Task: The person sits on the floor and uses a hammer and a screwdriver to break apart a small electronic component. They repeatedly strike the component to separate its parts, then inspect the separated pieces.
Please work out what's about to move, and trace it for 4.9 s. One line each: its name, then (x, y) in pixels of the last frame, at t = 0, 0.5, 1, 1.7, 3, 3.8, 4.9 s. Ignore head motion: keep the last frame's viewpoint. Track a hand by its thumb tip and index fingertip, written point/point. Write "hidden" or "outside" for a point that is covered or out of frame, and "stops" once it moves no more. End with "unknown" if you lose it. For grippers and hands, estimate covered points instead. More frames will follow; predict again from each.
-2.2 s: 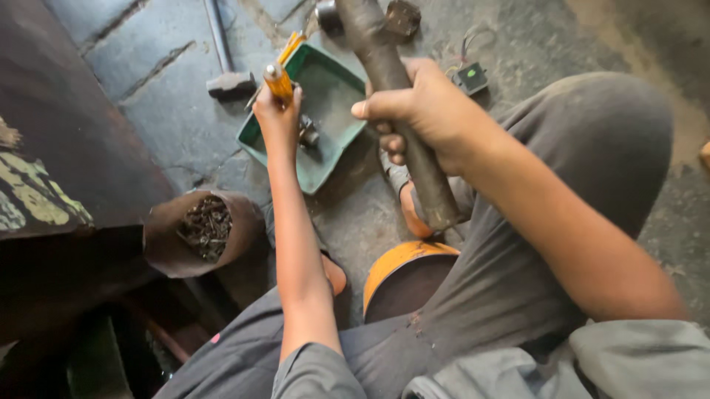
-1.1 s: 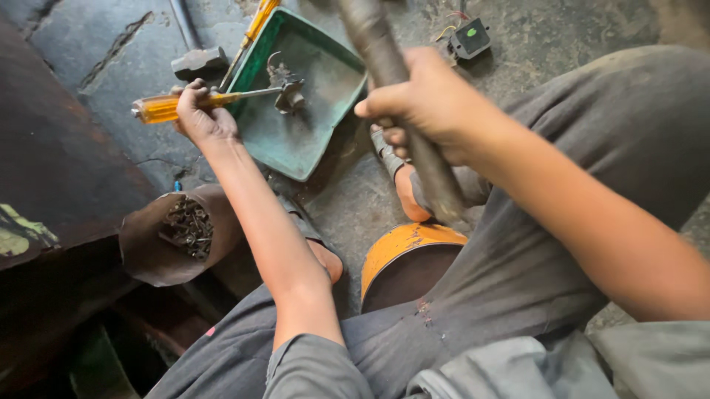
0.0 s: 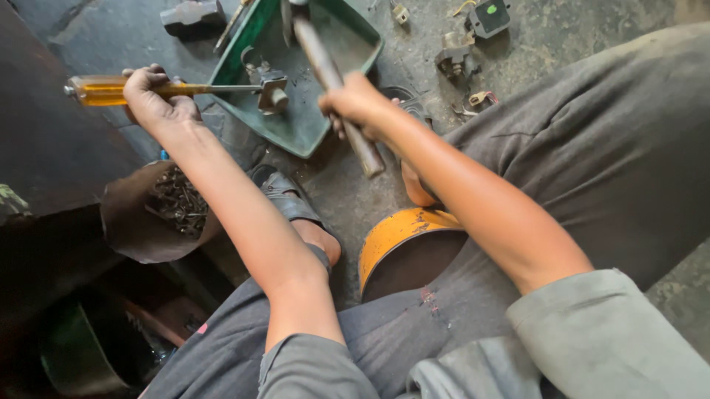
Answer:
wooden-handled hammer: (326, 72) (317, 80) (348, 22) (399, 42) (384, 87) (388, 89) (394, 84)
large yellow-handled screwdriver: (172, 89) (181, 59) (191, 46) (305, 69) (274, 13) (274, 76) (232, 84)
small metal component with cylindrical knob and short wires: (270, 92) (285, 71) (285, 71) (318, 61) (270, 64) stops
left hand: (150, 68)/(124, 58) (121, 50)/(121, 62) (170, 16)/(143, 7) (330, 84)/(286, 52) outside/(255, 2) (288, 87)/(264, 77) (247, 62)/(205, 59)
right hand: (316, 101)/(324, 100) (311, 111)/(318, 113) (323, 30)/(333, 35) (386, 75)/(394, 75) (376, 115)/(384, 116) (375, 108)/(382, 116) (380, 106)/(386, 114)

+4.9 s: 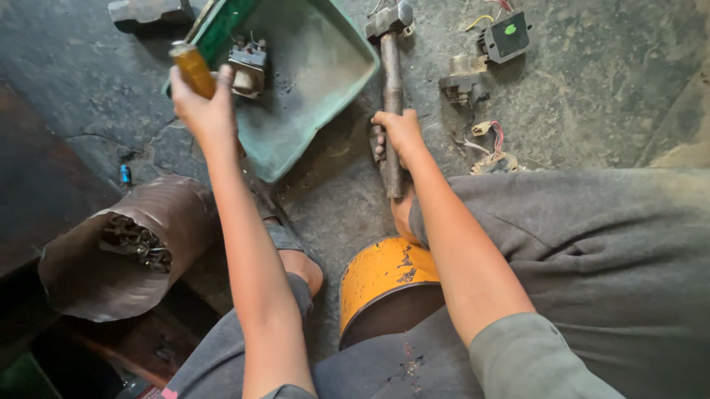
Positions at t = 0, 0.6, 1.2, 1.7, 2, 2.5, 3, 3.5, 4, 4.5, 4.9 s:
wooden-handled hammer: (392, 94) (394, 95) (395, 94) (395, 86) (398, 88) (411, 65) (345, 57) outside outside (307, 51) (321, 6)
large yellow-handled screwdriver: (205, 86) (152, 54) (156, 34) (160, 16) (163, 4) outside outside outside outside outside (173, 11)
left hand: (223, 61)/(172, 55) (89, 50)/(16, 66) unknown
right hand: (374, 117)/(381, 127) (376, 116)/(382, 126) (378, 115)/(382, 126) (373, 108)/(384, 117) (375, 108)/(386, 117) (393, 90)/(403, 90) (330, 103)/(344, 91) (307, 33)/outside (352, 18)/(388, 6) (296, 106)/(302, 78) (335, 71)/(329, 41)

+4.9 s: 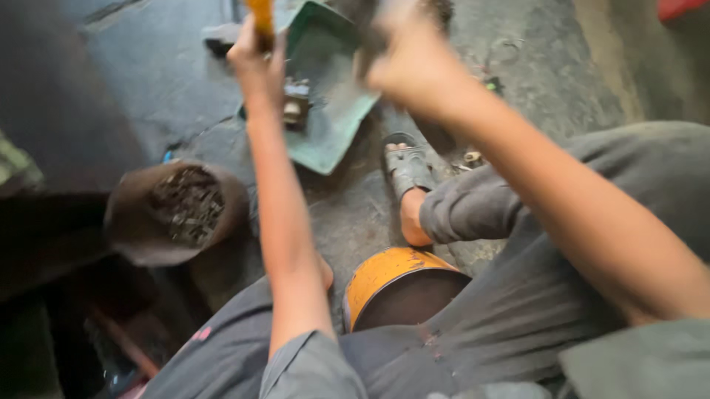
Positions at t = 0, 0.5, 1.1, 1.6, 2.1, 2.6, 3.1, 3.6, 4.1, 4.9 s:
wooden-handled hammer: (383, 33) (408, 74) (423, 86) (424, 90) (384, 52) (392, 28) (447, 43) (423, 54) (440, 47) (417, 68)
large yellow-handled screwdriver: (264, 33) (240, 46) (283, 63) (285, 64) (298, 44) (316, 39) (294, 44) (296, 55) (280, 48) (287, 46)
left hand: (278, 30)/(259, 14) (251, 34)/(245, 38) (292, 47)/(284, 52) (292, 50)/(278, 55) (314, 42)/(299, 42) (329, 48)/(318, 41) (312, 37)/(295, 36) (312, 51)/(295, 52) (298, 42)/(288, 38) (300, 42)/(289, 36)
right hand: (386, 75)/(380, 60) (374, 88)/(378, 56) (388, 95)/(396, 82) (390, 93)/(403, 90) (374, 95)/(378, 86) (389, 63)/(406, 50) (412, 72)/(427, 52) (396, 87)/(415, 72) (406, 69)/(423, 60) (392, 94)/(406, 89)

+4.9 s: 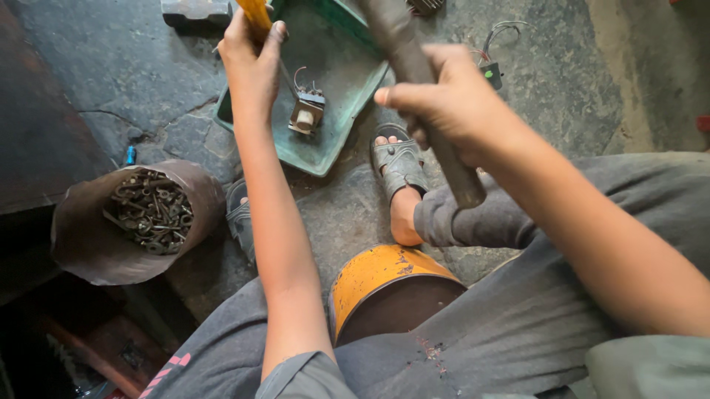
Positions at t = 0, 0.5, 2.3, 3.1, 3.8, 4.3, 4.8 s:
wooden-handled hammer: (410, 67) (523, 3) hidden (470, 98) (464, 102) outside (419, 89)
large yellow-handled screwdriver: (264, 28) (296, 17) (291, 89) (275, 45) (284, 49) (315, 27) (292, 42)
small metal component with cylindrical knob and short wires: (307, 113) (307, 113) (290, 96) stops
left hand: (279, 23)/(266, 15) (312, 26)/(295, 21) (295, 107)/(276, 98) (287, 41)/(265, 26) (292, 47)/(275, 31) (322, 43)/(308, 15) (304, 47)/(286, 21)
right hand: (382, 95)/(397, 89) outside unknown

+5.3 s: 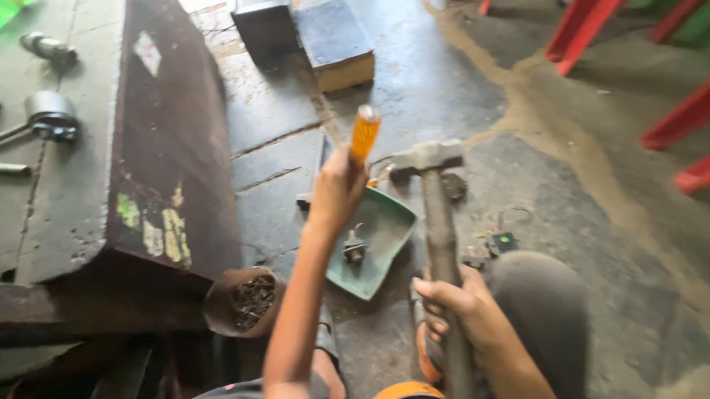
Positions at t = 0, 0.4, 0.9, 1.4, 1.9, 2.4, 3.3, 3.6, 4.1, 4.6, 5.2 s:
wooden-handled hammer: (444, 255) (486, 190) (614, 306) (626, 353) (661, 272) (666, 230) (401, 242) (405, 238) (396, 237) stops
large yellow-handled screwdriver: (357, 157) (426, 121) outside outside (314, 187) (351, 193) (346, 220) (347, 220) (352, 225) (347, 222) (345, 221)
left hand: (367, 166)/(357, 155) (402, 149)/(416, 84) outside outside/(418, 393) (286, 173)/(289, 170) (356, 205)/(346, 188) (355, 219)/(344, 206) (359, 218)/(338, 203) (361, 221)/(343, 207) (361, 220)/(341, 207) (358, 215)/(337, 206)
right hand: (423, 285)/(431, 286) (447, 245)/(457, 239) (533, 351)/(543, 339) outside/(559, 391) (603, 210)/(612, 204) (640, 298)/(635, 283) (388, 263)/(395, 262) (389, 258)/(396, 258) (380, 257)/(388, 258) stops

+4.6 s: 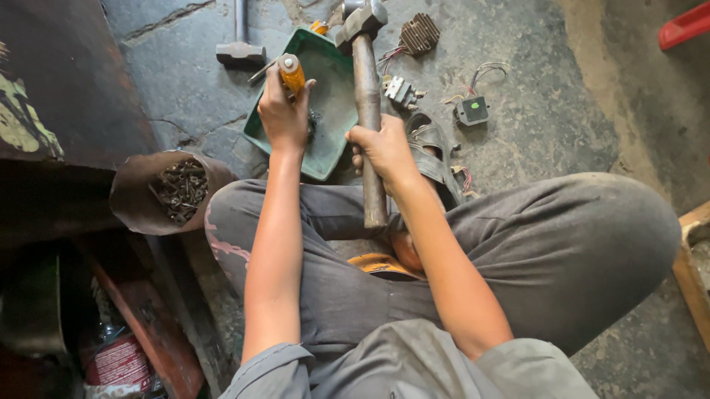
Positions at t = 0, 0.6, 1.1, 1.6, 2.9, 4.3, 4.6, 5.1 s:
wooden-handled hammer: (369, 109) (362, 110) (361, 108) (362, 109) (365, 123) (370, 134) (394, 100) (406, 116)
large yellow-handled screwdriver: (295, 85) (292, 84) (296, 85) (309, 81) (294, 83) (306, 82) (308, 81) (323, 79)
left hand: (313, 81)/(284, 63) (308, 75)/(279, 62) (314, 78)/(283, 62) (320, 88)/(306, 74) (303, 84)/(290, 79) (314, 86)/(301, 78) (316, 88)/(306, 78) (324, 87)/(317, 71)
right hand: (348, 133)/(356, 136) (344, 136)/(351, 139) (342, 137)/(350, 138) (338, 138)/(352, 135) (342, 152)/(355, 149) (349, 157)/(358, 156) (359, 131)/(379, 123) (373, 137)/(390, 138)

